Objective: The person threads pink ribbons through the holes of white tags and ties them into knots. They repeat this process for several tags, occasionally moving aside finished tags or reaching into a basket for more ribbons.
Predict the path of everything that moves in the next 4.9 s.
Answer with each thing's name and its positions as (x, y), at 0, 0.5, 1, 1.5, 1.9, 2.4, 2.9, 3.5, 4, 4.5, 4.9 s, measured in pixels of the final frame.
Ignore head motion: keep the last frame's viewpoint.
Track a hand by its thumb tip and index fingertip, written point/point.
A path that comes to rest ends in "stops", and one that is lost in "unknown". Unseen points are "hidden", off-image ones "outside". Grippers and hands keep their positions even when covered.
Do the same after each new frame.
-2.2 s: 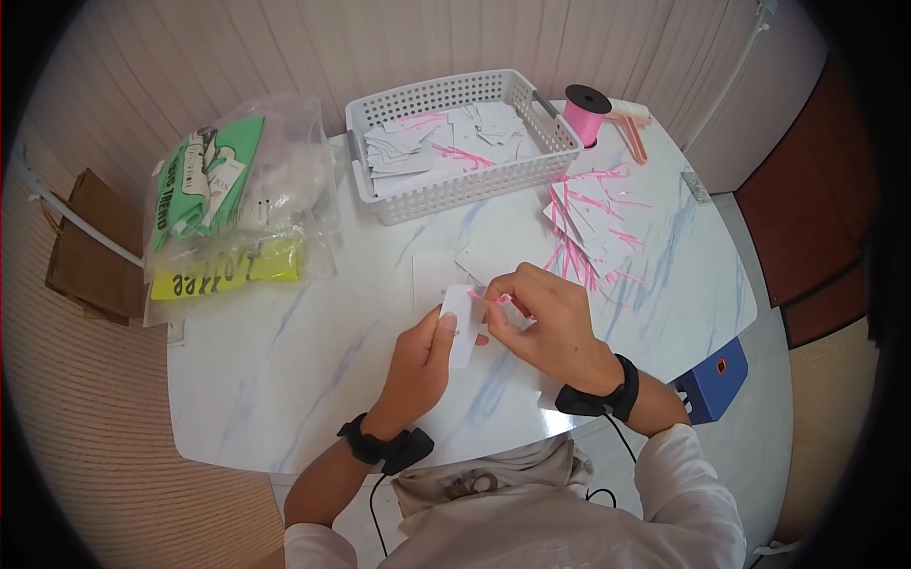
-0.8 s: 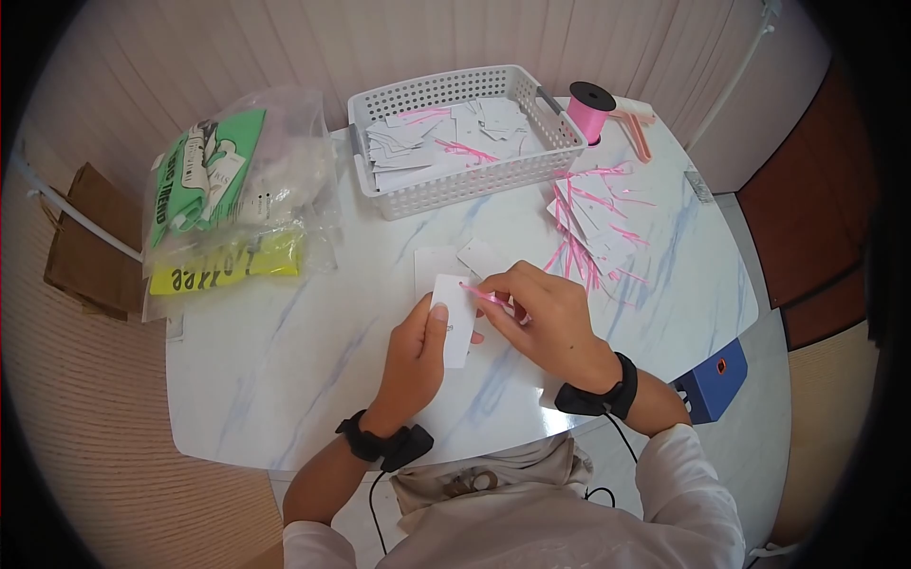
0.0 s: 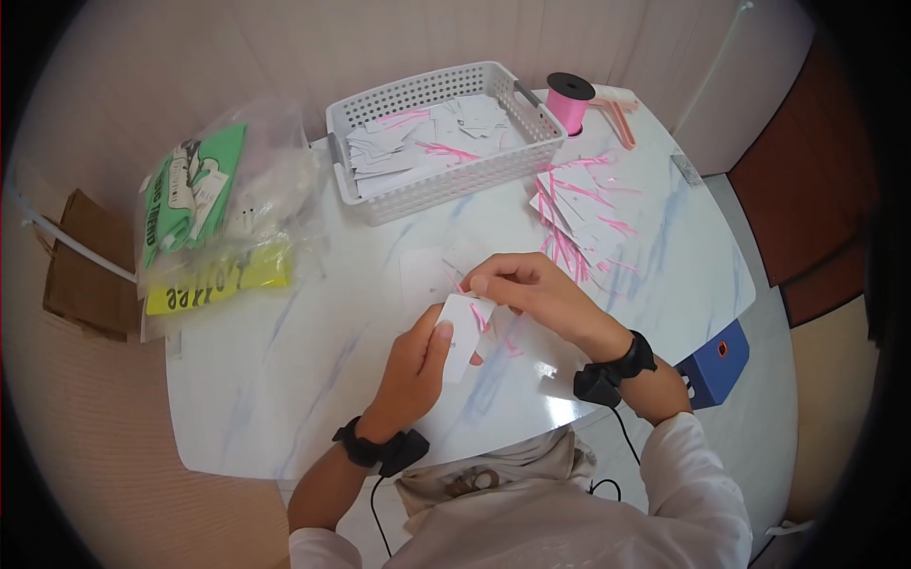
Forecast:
white paper tags: (464, 334) (472, 342) (467, 345) (423, 315) (440, 323) (454, 331) (412, 312) (453, 330) (457, 330) (458, 334) (464, 337)
pink ribbon piece: (483, 317) (494, 331) (489, 285) (429, 277) (438, 277) (458, 288) (414, 272) (461, 283) (452, 284) (457, 287) (460, 292)
left hand: (443, 322)/(466, 316) (454, 331)/(470, 325) (452, 329)/(477, 325) (407, 301)/(429, 290) (422, 308)/(442, 290) (437, 315)/(456, 300) (392, 302)/(410, 284) (438, 316)/(456, 301) (442, 318)/(459, 306) (443, 321)/(460, 310) (443, 319)/(449, 289)
right hand: (477, 282)/(470, 287) (476, 286)/(475, 301) (522, 211)/(509, 223) (496, 279)/(474, 269) (468, 298)/(459, 275) (475, 282)/(473, 258) (513, 272)/(511, 254) (463, 295)/(458, 284) (466, 292)/(463, 291) stops

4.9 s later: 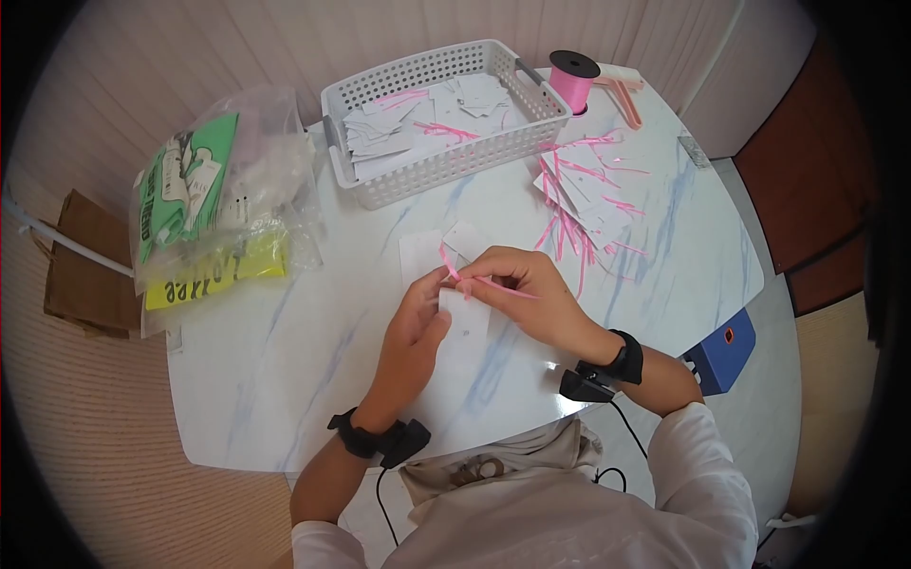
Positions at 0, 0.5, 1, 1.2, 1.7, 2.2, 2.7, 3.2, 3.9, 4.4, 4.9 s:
white paper tags: (465, 324) (468, 328) (467, 320) (458, 310) (466, 328) (484, 322) (483, 317) (486, 335) (479, 319) (491, 340) (480, 343)
pink ribbon piece: (461, 277) (449, 296) (447, 291) (443, 282) (432, 292) (446, 286) (435, 289) (438, 313) (444, 301) stops
left hand: (444, 306)/(450, 274) (430, 294)/(439, 288) (429, 297)/(434, 289) (424, 295)/(436, 288) (408, 284)/(425, 280) (449, 300)/(451, 289) (447, 301)/(445, 297) (456, 312)/(457, 302) (431, 298)/(437, 280) (437, 300)/(409, 277) (429, 294)/(413, 291)
right hand: (470, 283)/(459, 280) (468, 278)/(456, 281) (470, 290)/(457, 285) (470, 285)/(457, 283) (458, 309)/(447, 312) (465, 269)/(448, 268) (473, 272)/(470, 247) (460, 300)/(461, 293) (471, 295)/(473, 294) (466, 300)/(474, 307) (463, 319)/(465, 318)

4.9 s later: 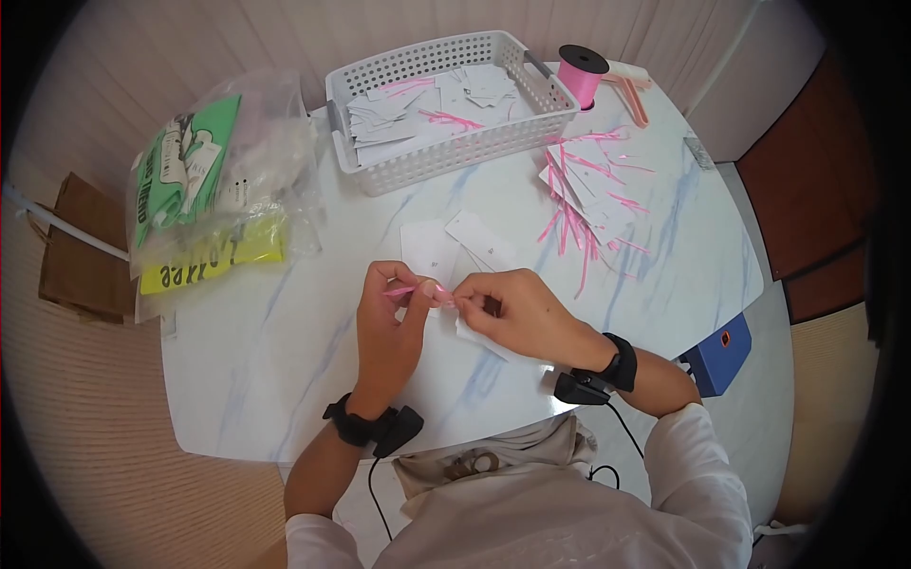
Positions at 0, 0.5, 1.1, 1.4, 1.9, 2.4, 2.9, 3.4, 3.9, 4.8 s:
white paper tags: (481, 336) (486, 337) (490, 311) (493, 317) (477, 316) (468, 309) (459, 313) (473, 309) (492, 296) (413, 313)
pink ribbon piece: (441, 296) (455, 292) (467, 282) (470, 278) (469, 300) (464, 298) (454, 300) (458, 293) (446, 282) (389, 296)
left hand: (431, 283)/(414, 280) (432, 287)/(424, 267) (439, 298)/(426, 272) (452, 303)/(450, 279) (458, 313)/(460, 295) (452, 309)/(454, 290) (433, 292)/(437, 276) (439, 295)/(442, 287) (422, 281)/(424, 279) (384, 266)/(397, 255)
right hand: (464, 310)/(467, 310) (464, 292)/(463, 307) (477, 275)/(473, 274) (477, 293)/(472, 279) (476, 306)/(461, 273) (470, 287)/(463, 279) (461, 297)/(458, 292) (464, 291)/(453, 278) (469, 294)/(455, 268) (440, 331)/(434, 311)

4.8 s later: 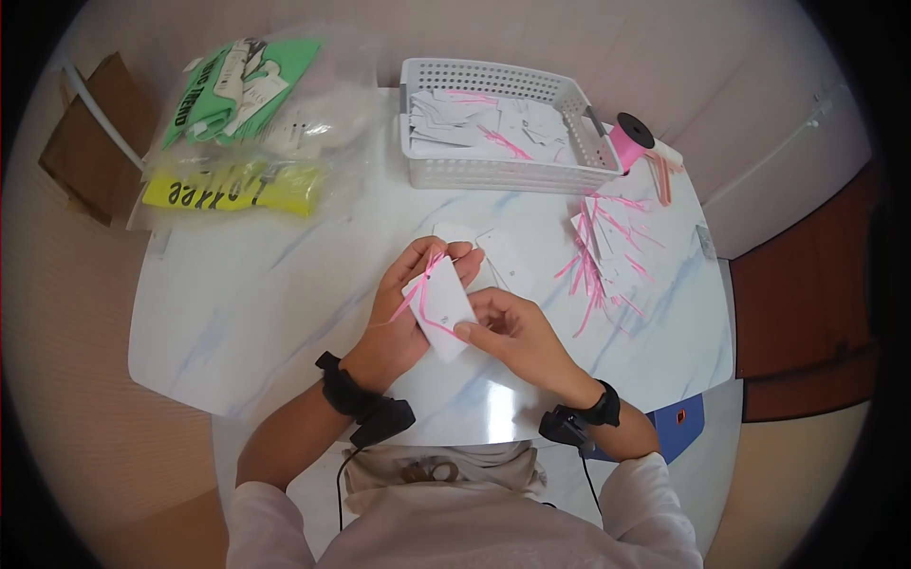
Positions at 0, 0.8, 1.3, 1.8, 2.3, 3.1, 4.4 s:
white paper tag: (453, 233) (453, 233) (439, 262) (435, 245) (470, 275) (496, 327) (497, 333)
white paper tag: (501, 257) (503, 256) (519, 240) (536, 229) (493, 311) hidden hidden
left hand: (433, 253)/(446, 248) (447, 284)/(414, 262) (421, 273)/(401, 271) (435, 255)/(435, 260) (467, 282)/(469, 280) (476, 308)/(477, 280) (480, 311)/(485, 285)
right hand: (460, 332)/(456, 311) (518, 280)/(539, 263) (527, 262)/(531, 248) (549, 240)/(551, 238) (506, 290)/(515, 262) (505, 295)/(508, 314) (512, 294)/(505, 294)

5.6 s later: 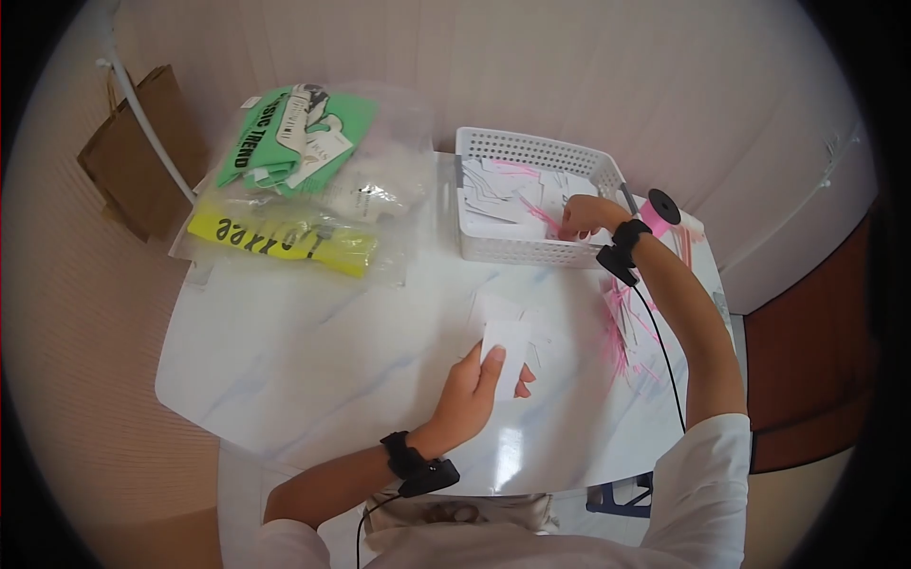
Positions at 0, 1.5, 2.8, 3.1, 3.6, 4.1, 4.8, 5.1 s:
white paper tag: (504, 356) (524, 381) (512, 366) (513, 367) (509, 365) (518, 373) stops
pink ribbon piece: (548, 220) (555, 296) (562, 358) (567, 359) (587, 362) (568, 371) stops
left hand: (498, 346)/(518, 351) (513, 363)/(539, 372) (512, 346)/(538, 344) (511, 350)/(535, 347) (510, 353)/(528, 349) (523, 364)/(538, 364) (521, 367)/(534, 366) (525, 372)/(536, 370)
right hand: (562, 238)/(571, 234) (564, 311)/(542, 320) (550, 372)/(561, 320) (559, 362)/(560, 348) (580, 364)/(585, 358) (557, 375)/(564, 371) stops

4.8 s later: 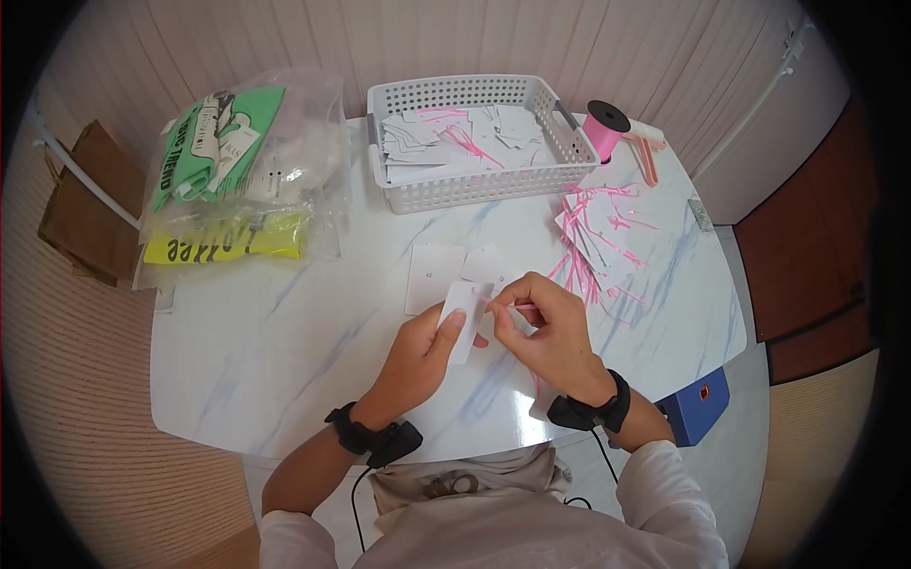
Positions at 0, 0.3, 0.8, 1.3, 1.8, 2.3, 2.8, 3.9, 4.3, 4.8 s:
white paper tag: (460, 321) (464, 325) (465, 324) (466, 328) (459, 322) (470, 331) (473, 334) (482, 349) (454, 324) (447, 315)
pink ribbon piece: (510, 309) (507, 305) (501, 307) (507, 304) (496, 300) (507, 300) (483, 339) (512, 297) (486, 288) (468, 279)
left hand: (458, 313)/(479, 309) (464, 317)/(482, 313) (465, 317)/(478, 317) (468, 321)/(485, 322) (459, 310)/(476, 305) (471, 325)/(483, 308) (467, 324)/(485, 310) (486, 337)/(496, 318) (459, 307)/(470, 287) (440, 298)/(454, 285)
right hand: (497, 312)/(501, 305) (494, 310)/(503, 304) (491, 315)/(500, 307) (491, 310)/(498, 300) (489, 307)/(495, 291) (499, 296)/(505, 286) (502, 301)/(495, 313) (563, 233)/(551, 253) (560, 245)/(571, 209) (506, 338)/(495, 326)

